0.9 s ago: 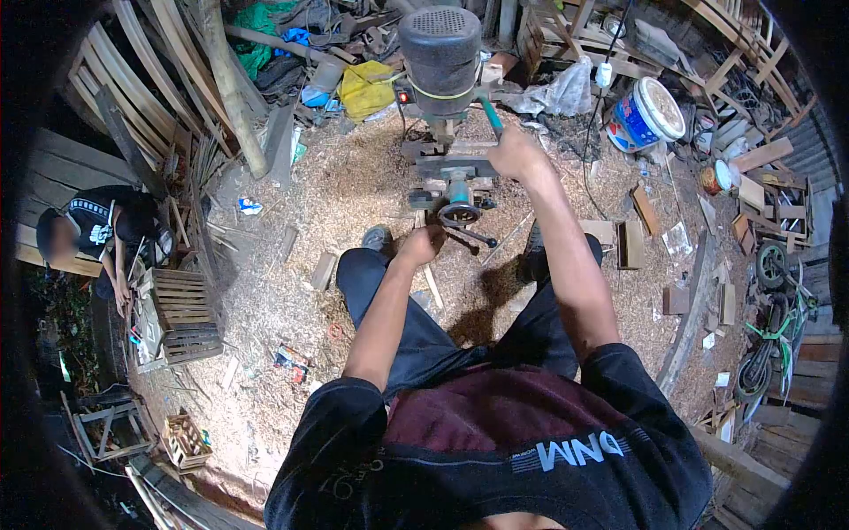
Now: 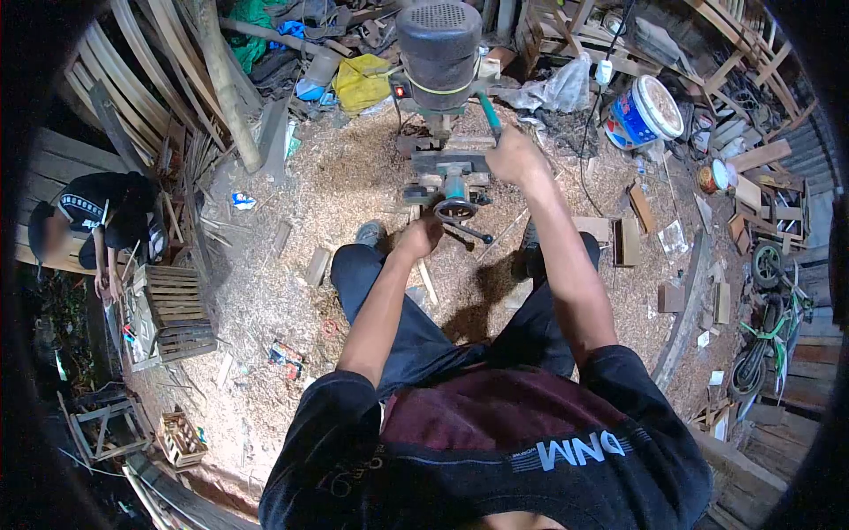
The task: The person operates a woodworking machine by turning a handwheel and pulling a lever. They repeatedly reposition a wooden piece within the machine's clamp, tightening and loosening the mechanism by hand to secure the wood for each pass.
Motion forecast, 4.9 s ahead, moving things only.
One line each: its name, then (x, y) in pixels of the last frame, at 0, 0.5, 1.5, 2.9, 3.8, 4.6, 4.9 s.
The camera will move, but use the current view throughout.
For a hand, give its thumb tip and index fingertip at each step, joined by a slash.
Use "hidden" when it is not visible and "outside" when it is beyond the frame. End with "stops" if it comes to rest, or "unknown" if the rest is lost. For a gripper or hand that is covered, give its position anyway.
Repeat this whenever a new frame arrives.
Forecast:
long teal lever with black grip: (492, 118) (488, 142) (480, 152) (485, 39) stops
left hand: (440, 229)/(439, 222) (444, 209)/(444, 203) (454, 230)/(438, 193) (458, 231)/(439, 193) (456, 231)/(437, 194) (429, 150)/(419, 132) (446, 22)/outside
right hand: (494, 153)/(504, 148) (486, 180)/(501, 180) (477, 207)/(488, 189) (489, 226)/(496, 238) (486, 220)/(478, 232) (498, 135)/(502, 143) outside

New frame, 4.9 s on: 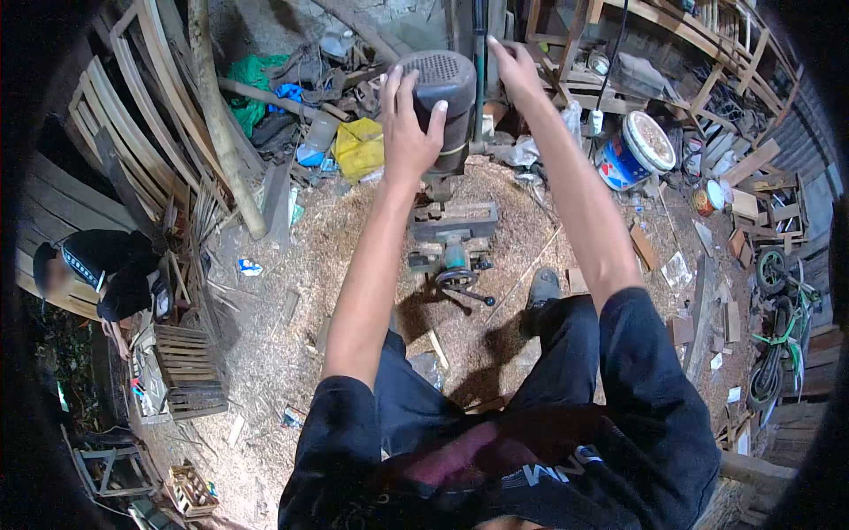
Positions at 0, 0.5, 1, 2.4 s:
long teal lever with black grip: (480, 60) (485, 82) (499, 181) (487, 202)
left hand: (440, 106)/(413, 75) (445, 109)/(417, 81) (439, 131)/(411, 103) (466, 274)/(458, 267)
right hand: (489, 43)/(502, 49) outside/(480, 16) (523, 174)/(506, 192) (496, 238)/(509, 244)

